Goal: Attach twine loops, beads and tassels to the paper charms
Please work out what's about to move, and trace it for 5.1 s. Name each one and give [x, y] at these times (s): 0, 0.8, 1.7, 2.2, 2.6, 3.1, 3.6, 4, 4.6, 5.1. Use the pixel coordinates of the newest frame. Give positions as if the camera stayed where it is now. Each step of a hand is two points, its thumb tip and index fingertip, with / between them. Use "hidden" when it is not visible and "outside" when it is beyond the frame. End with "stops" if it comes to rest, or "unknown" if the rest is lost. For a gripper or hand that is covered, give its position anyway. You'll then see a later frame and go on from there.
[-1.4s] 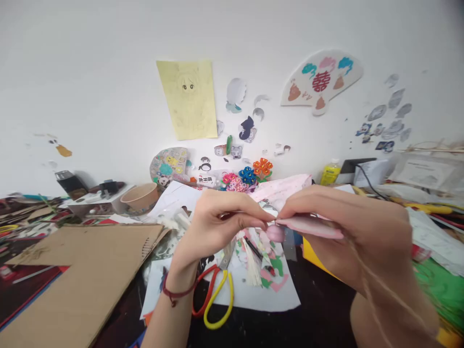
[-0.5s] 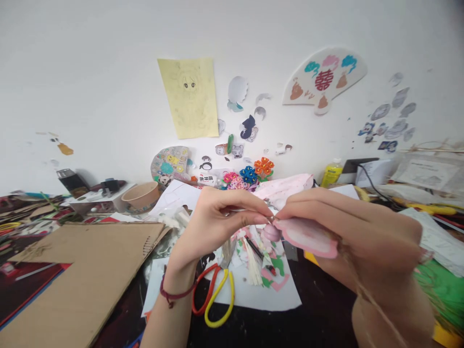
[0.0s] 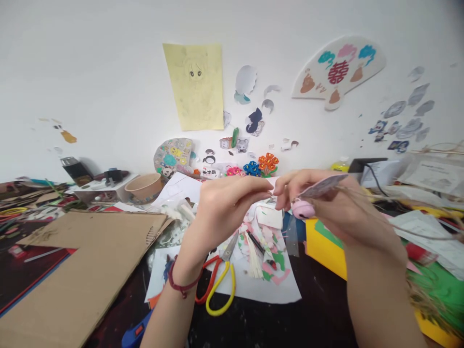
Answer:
Hello Kitty paper charm with twine loop and pink bell: [322, 187] [301, 181] [325, 184] [324, 182] [327, 189] [311, 200] [279, 202] [301, 196] [301, 198] [300, 200]
left hand: [272, 195]/[274, 193] [273, 193]/[278, 191] [289, 205]/[286, 201] [289, 201]/[290, 198] [280, 192]/[274, 195] [281, 183]/[274, 188] [269, 181]/[271, 181] [273, 181]/[271, 181] [262, 187]/[267, 196] [261, 191]/[264, 196]
right hand: [287, 208]/[292, 207] [273, 197]/[281, 198] [283, 201]/[293, 196] [286, 202]/[296, 195] [285, 194]/[290, 193] [289, 184]/[283, 187] [271, 196]/[271, 197] [279, 188]/[282, 191] [278, 192]/[283, 194] [273, 199]/[280, 198]

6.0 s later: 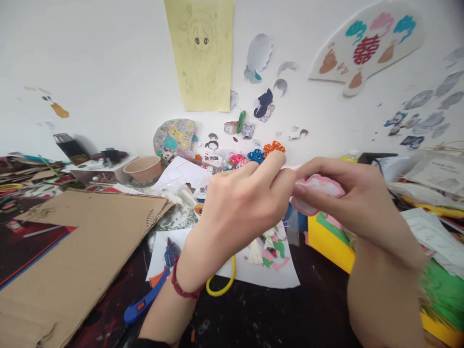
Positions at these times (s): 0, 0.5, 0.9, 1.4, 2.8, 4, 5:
Hello Kitty paper charm with twine loop and pink bell: [317, 192] [316, 191] [316, 192] [301, 194] [300, 207] [314, 199] [311, 209]
left hand: [273, 172]/[275, 186] [284, 182]/[280, 189] [288, 190]/[287, 184] [278, 186]/[283, 183] [273, 188]/[277, 180] [284, 185]/[286, 193] [289, 192]/[286, 203]
right hand: [288, 183]/[292, 187] [287, 188]/[294, 191] [289, 185]/[295, 191] [284, 192]/[287, 191] [276, 194]/[281, 199] [296, 182]/[292, 175] [288, 189]/[291, 187]

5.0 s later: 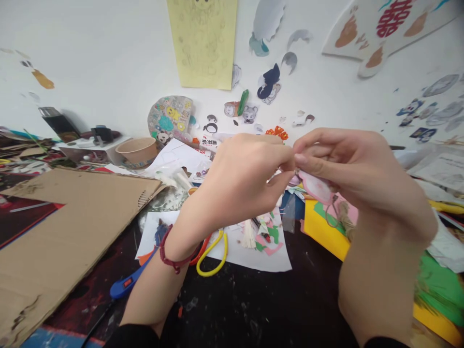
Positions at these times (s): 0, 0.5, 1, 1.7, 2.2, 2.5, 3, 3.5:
Hello Kitty paper charm with twine loop and pink bell: [315, 186] [314, 179] [307, 171] [304, 153] [291, 160] [304, 133] [308, 140] [323, 157]
pale grey tassel: hidden hidden hidden [234, 199] [236, 202] [244, 207] [243, 198] [231, 199]
left hand: [290, 168]/[285, 181] [285, 168]/[284, 181] [281, 164]/[284, 171] [279, 156]/[282, 156] [279, 159]/[272, 162] [293, 159]/[277, 167] [293, 170]/[281, 162] [296, 177]/[284, 169]
right hand: [289, 163]/[293, 162] [283, 157]/[285, 152] [288, 144]/[274, 138] [347, 105]/[285, 125] [290, 164]/[291, 157] [295, 147]/[304, 155] [314, 146]/[314, 171] [302, 173]/[301, 173]

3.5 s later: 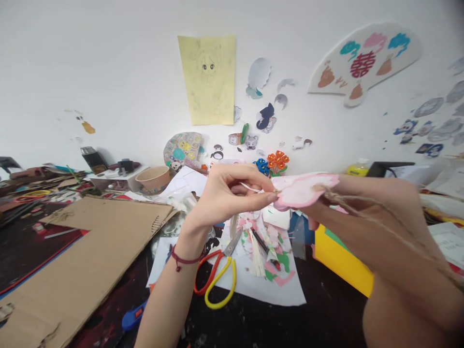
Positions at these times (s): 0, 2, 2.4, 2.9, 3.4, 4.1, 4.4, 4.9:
Hello Kitty paper charm with twine loop and pink bell: [303, 190] [296, 182] [283, 214] [269, 185] [280, 160] [284, 165] [280, 158] [288, 160]
left hand: [284, 206]/[275, 199] [277, 188]/[269, 188] [277, 198]/[272, 188] [283, 193]/[269, 192] [280, 184]/[272, 185] [286, 186]/[276, 191] [281, 179]/[276, 186] [291, 172]/[274, 176]
right hand: [289, 203]/[287, 203] [286, 195]/[276, 193] [282, 209]/[275, 191] [278, 196]/[271, 195] [276, 195]/[278, 197] [283, 189]/[280, 192] [281, 184]/[280, 186] [278, 184]/[280, 185]

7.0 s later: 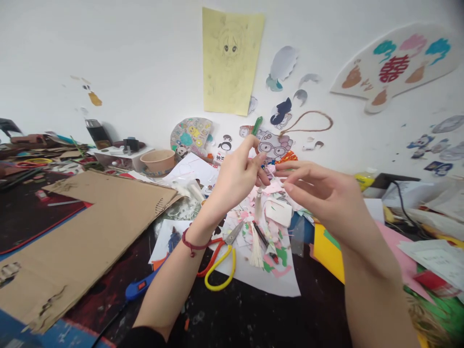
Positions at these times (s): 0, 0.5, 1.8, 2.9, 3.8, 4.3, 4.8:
Hello Kitty paper charm with twine loop and pink bell: [273, 147] [279, 151] [281, 140] [279, 138] [277, 140] [284, 144] [292, 155]
pale grey tassel: [257, 207] [265, 215] [254, 217] [257, 213] [256, 214] [258, 215] [249, 230]
left hand: [268, 156]/[263, 157] [267, 158]/[267, 157] [268, 151]/[272, 149] [272, 146]/[265, 153] [273, 146]/[264, 151] [277, 149]/[269, 156] [287, 160]/[277, 160]
right hand: [282, 187]/[287, 189] [279, 190]/[282, 191] [282, 182]/[282, 183] [289, 179]/[283, 178] [287, 176]/[290, 177] [289, 172]/[293, 174] [287, 174]/[291, 174]

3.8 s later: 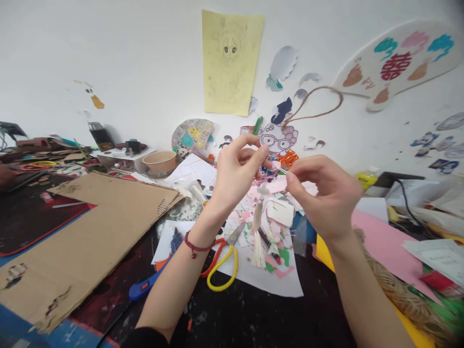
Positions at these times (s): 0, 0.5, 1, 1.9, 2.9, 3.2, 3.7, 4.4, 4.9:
Hello Kitty paper charm with twine loop and pink bell: [277, 140] [285, 144] [293, 155] [301, 155] [294, 155] [294, 156] [297, 156] [295, 159] [300, 155]
pale grey tassel: [257, 214] [259, 215] [251, 230] [265, 225] [270, 223] [261, 226] [273, 220] [283, 210] [276, 208]
left hand: [274, 146]/[265, 151] [277, 149]/[270, 156] [288, 160]/[278, 159] [291, 169]/[287, 175] [298, 169]/[287, 175] [295, 169]/[286, 176] [296, 172]/[283, 173] [281, 176]/[270, 181] [292, 179]/[276, 185]
right hand: [288, 176]/[291, 177] [290, 172]/[294, 174] [288, 174]/[292, 173] [293, 170]/[296, 169] [288, 174]/[289, 170] [289, 174]/[291, 173] [293, 177]/[298, 177] [296, 174]/[300, 174] [296, 171]/[301, 169]

